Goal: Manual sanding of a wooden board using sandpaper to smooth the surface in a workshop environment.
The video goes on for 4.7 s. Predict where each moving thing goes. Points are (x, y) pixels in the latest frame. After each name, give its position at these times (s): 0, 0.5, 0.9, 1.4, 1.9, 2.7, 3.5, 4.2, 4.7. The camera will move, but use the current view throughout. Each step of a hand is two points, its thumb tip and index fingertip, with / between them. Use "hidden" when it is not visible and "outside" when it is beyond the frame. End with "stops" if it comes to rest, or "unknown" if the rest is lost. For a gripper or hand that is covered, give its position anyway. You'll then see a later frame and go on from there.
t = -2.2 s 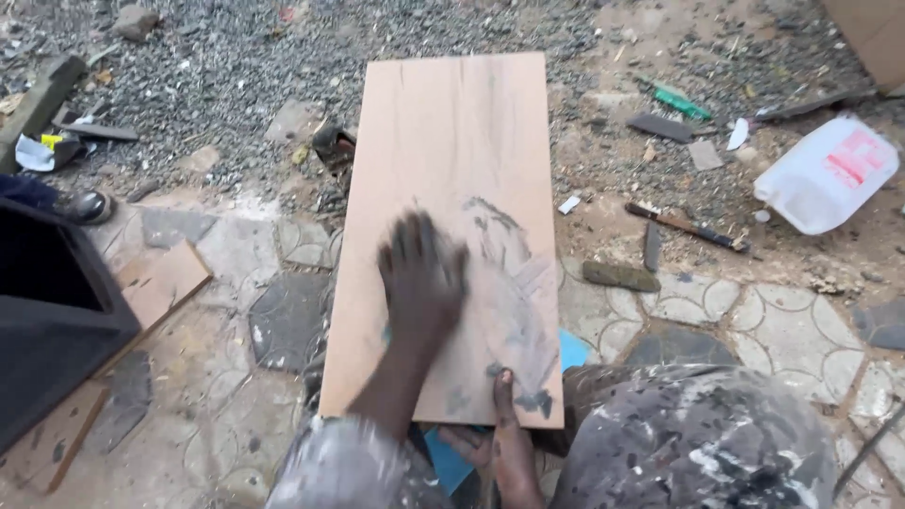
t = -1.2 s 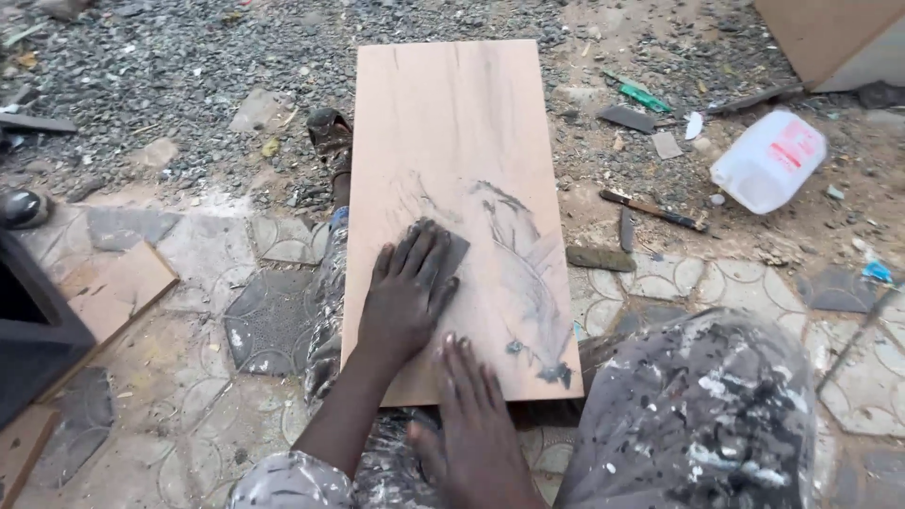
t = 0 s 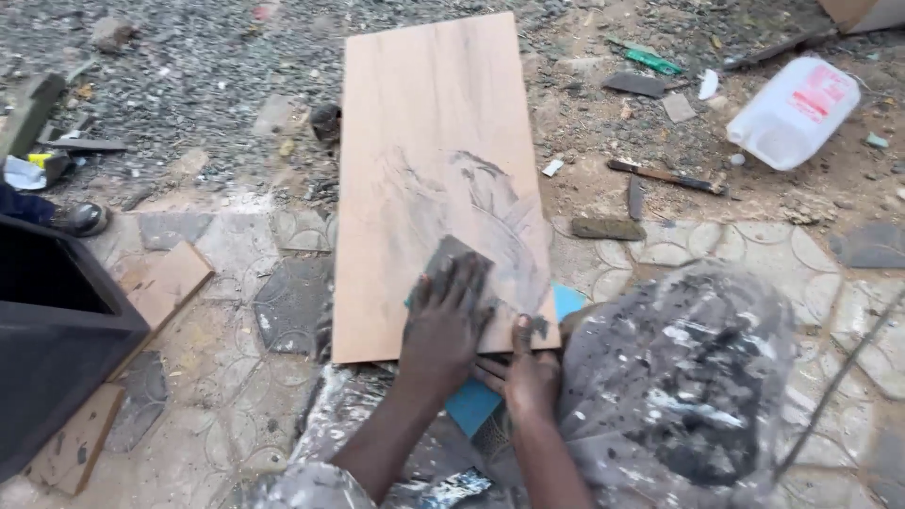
light wooden board: (438, 181) (434, 160) (434, 164) (432, 164) (431, 158) (433, 166) (434, 156) (443, 159) (431, 181)
folded grey sandpaper: (452, 274) (465, 300) (465, 300) (469, 250) (472, 242) (467, 285) (462, 299) (464, 262) (449, 328)
left hand: (489, 314)/(476, 263) (489, 360)/(500, 302) (494, 363)/(501, 309) (497, 298)/(492, 254) (509, 300)/(495, 239) (493, 338)/(496, 291) (496, 357)/(495, 317) (496, 318)/(488, 252) (469, 379)/(481, 323)
right hand: (526, 322)/(509, 336) (515, 307)/(500, 326) (515, 307)/(503, 325) (516, 305)/(510, 317) (513, 303)/(505, 317) (515, 311)/(507, 329) (516, 299)/(506, 309) (522, 309)/(505, 324) (514, 317)/(490, 349)

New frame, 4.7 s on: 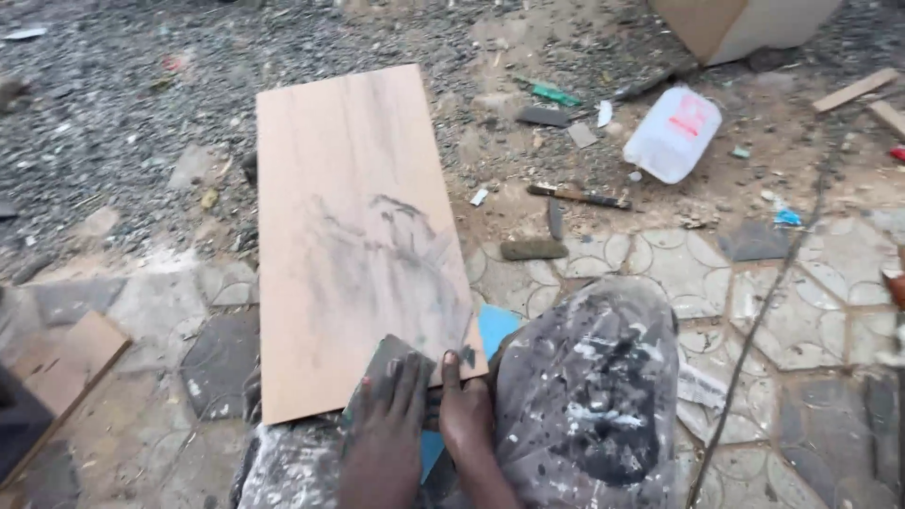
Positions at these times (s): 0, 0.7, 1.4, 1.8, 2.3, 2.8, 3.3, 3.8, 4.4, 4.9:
light wooden board: (359, 232) (371, 218) (365, 219) (365, 215) (361, 230) (353, 223) (358, 211) (352, 208) (363, 217) (358, 204)
folded grey sandpaper: (389, 376) (401, 329) (383, 275) (398, 266) (438, 337) (409, 374) (416, 321) (416, 335) (421, 343) (414, 309)
left hand: (413, 426)/(419, 367) (414, 381)/(428, 321) (401, 309)/(408, 264) (406, 305)/(420, 250) (461, 395)/(469, 344) (428, 427)/(436, 377) (442, 366)/(438, 304) (448, 387)/(439, 325) (448, 389)/(449, 337) (452, 354)/(438, 297)
right hand: (453, 356)/(434, 390) (461, 347)/(446, 370) (457, 346)/(444, 363) (497, 348)/(454, 357) (501, 361)/(465, 359) (463, 369)/(443, 365) (466, 366)/(459, 356) (465, 354)/(448, 354) (471, 362)/(454, 400) (474, 353)/(453, 365)

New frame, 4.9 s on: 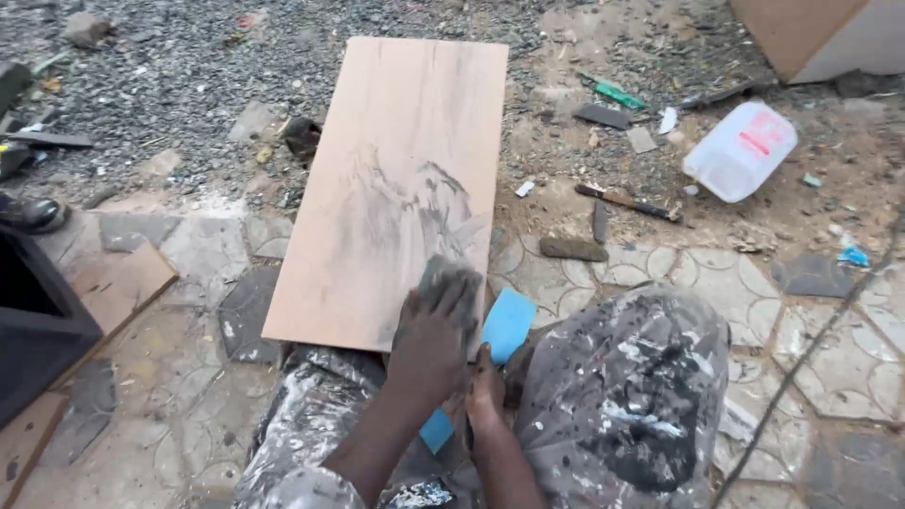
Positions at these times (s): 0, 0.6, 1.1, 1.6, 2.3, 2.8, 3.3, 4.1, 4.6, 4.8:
folded grey sandpaper: (447, 293) (435, 339) (444, 301) (443, 286) (441, 310) (436, 286) (444, 334) (406, 301) (431, 351) (438, 351)
left hand: (477, 343)/(471, 285) (450, 392)/(465, 345) (454, 352)/(471, 291) (457, 327)/(465, 279) (455, 362)/(467, 298) (448, 323)/(461, 282) (446, 384)/(469, 335) (407, 314)/(423, 290) (424, 396)/(454, 348) (440, 409)/(457, 353)
right hand: (491, 350)/(469, 358) (485, 354)/(464, 361) (483, 352)/(458, 372) (486, 358)/(465, 363) (482, 357)/(464, 379) (487, 345)/(457, 351) (498, 354)/(471, 359) (486, 350)/(491, 337) (507, 317)/(499, 306) (498, 313)/(497, 300)

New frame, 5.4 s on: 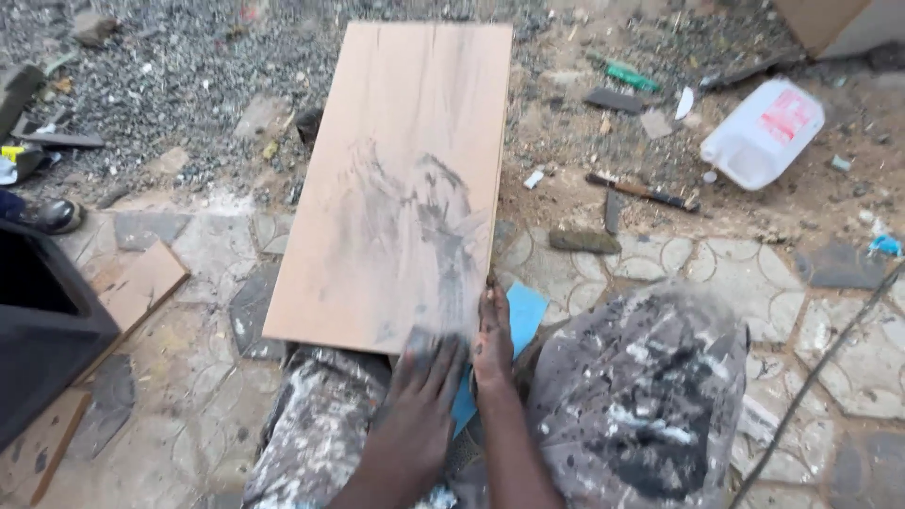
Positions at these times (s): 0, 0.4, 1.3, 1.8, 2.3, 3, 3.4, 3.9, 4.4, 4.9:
folded grey sandpaper: (433, 361) (426, 359) (422, 343) (416, 335) (421, 324) (419, 323) (426, 344) (438, 355) (443, 322) (430, 362)
left hand: (445, 409)/(452, 353) (446, 410)/(450, 347) (440, 391)/(446, 333) (437, 384)/(439, 324) (440, 362)/(443, 307) (435, 361)/(442, 302) (447, 388)/(453, 329) (456, 400)/(465, 341) (468, 359)/(470, 306) (444, 413)/(456, 353)

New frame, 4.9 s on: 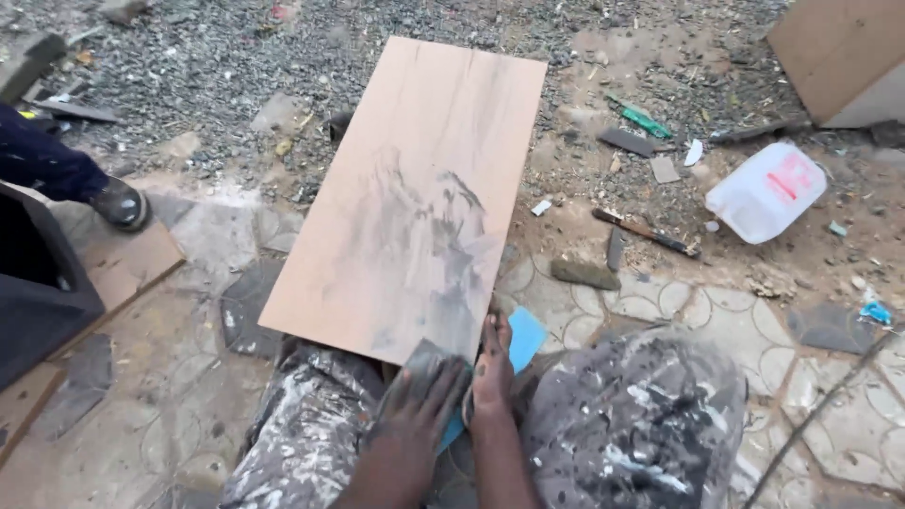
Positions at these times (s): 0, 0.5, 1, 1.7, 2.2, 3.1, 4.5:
light wooden board: (423, 195) (429, 189) (426, 186) (419, 194) (430, 190) (423, 172) (427, 189)
folded grey sandpaper: (431, 376) (426, 316) (394, 324) (414, 334) (415, 373) (424, 321) (459, 303)
left hand: (439, 429)/(459, 370) (416, 360)/(453, 308) (394, 376)/(414, 319) (425, 376)/(438, 318) (429, 424)/(444, 359) (439, 363)/(448, 305) (488, 346)/(487, 296)
right hand: (494, 323)/(494, 311) (496, 322)/(498, 307) (439, 344)/(485, 313) (470, 349)/(483, 322) (473, 344)/(491, 315) (477, 330)/(485, 308) (527, 318)/(487, 293)

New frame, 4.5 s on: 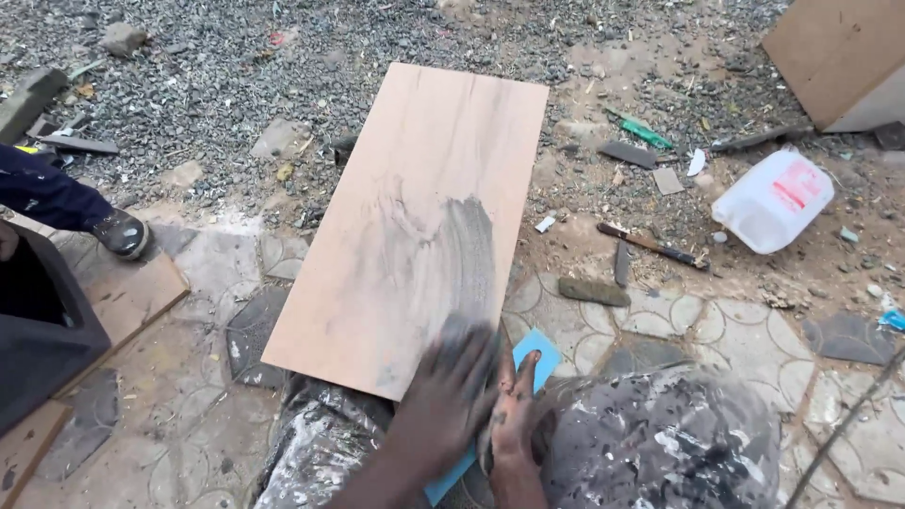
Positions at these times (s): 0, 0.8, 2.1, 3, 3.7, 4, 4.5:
folded grey sandpaper: (464, 349) (452, 375) (507, 252) (423, 390) (375, 385) (442, 371) (446, 350)
left hand: (496, 396)/(493, 340) (478, 432)/(480, 375) (527, 282)/(534, 250) (421, 455)/(450, 391) (400, 427)/(400, 369) (457, 423)/(470, 360) (465, 414)/(472, 346)
right hand: (536, 359)/(493, 330) (555, 363)/(495, 325) (550, 385)/(499, 370) (551, 363)/(500, 352) (475, 436)/(486, 360) (507, 380)/(487, 363) (495, 369)/(516, 341)

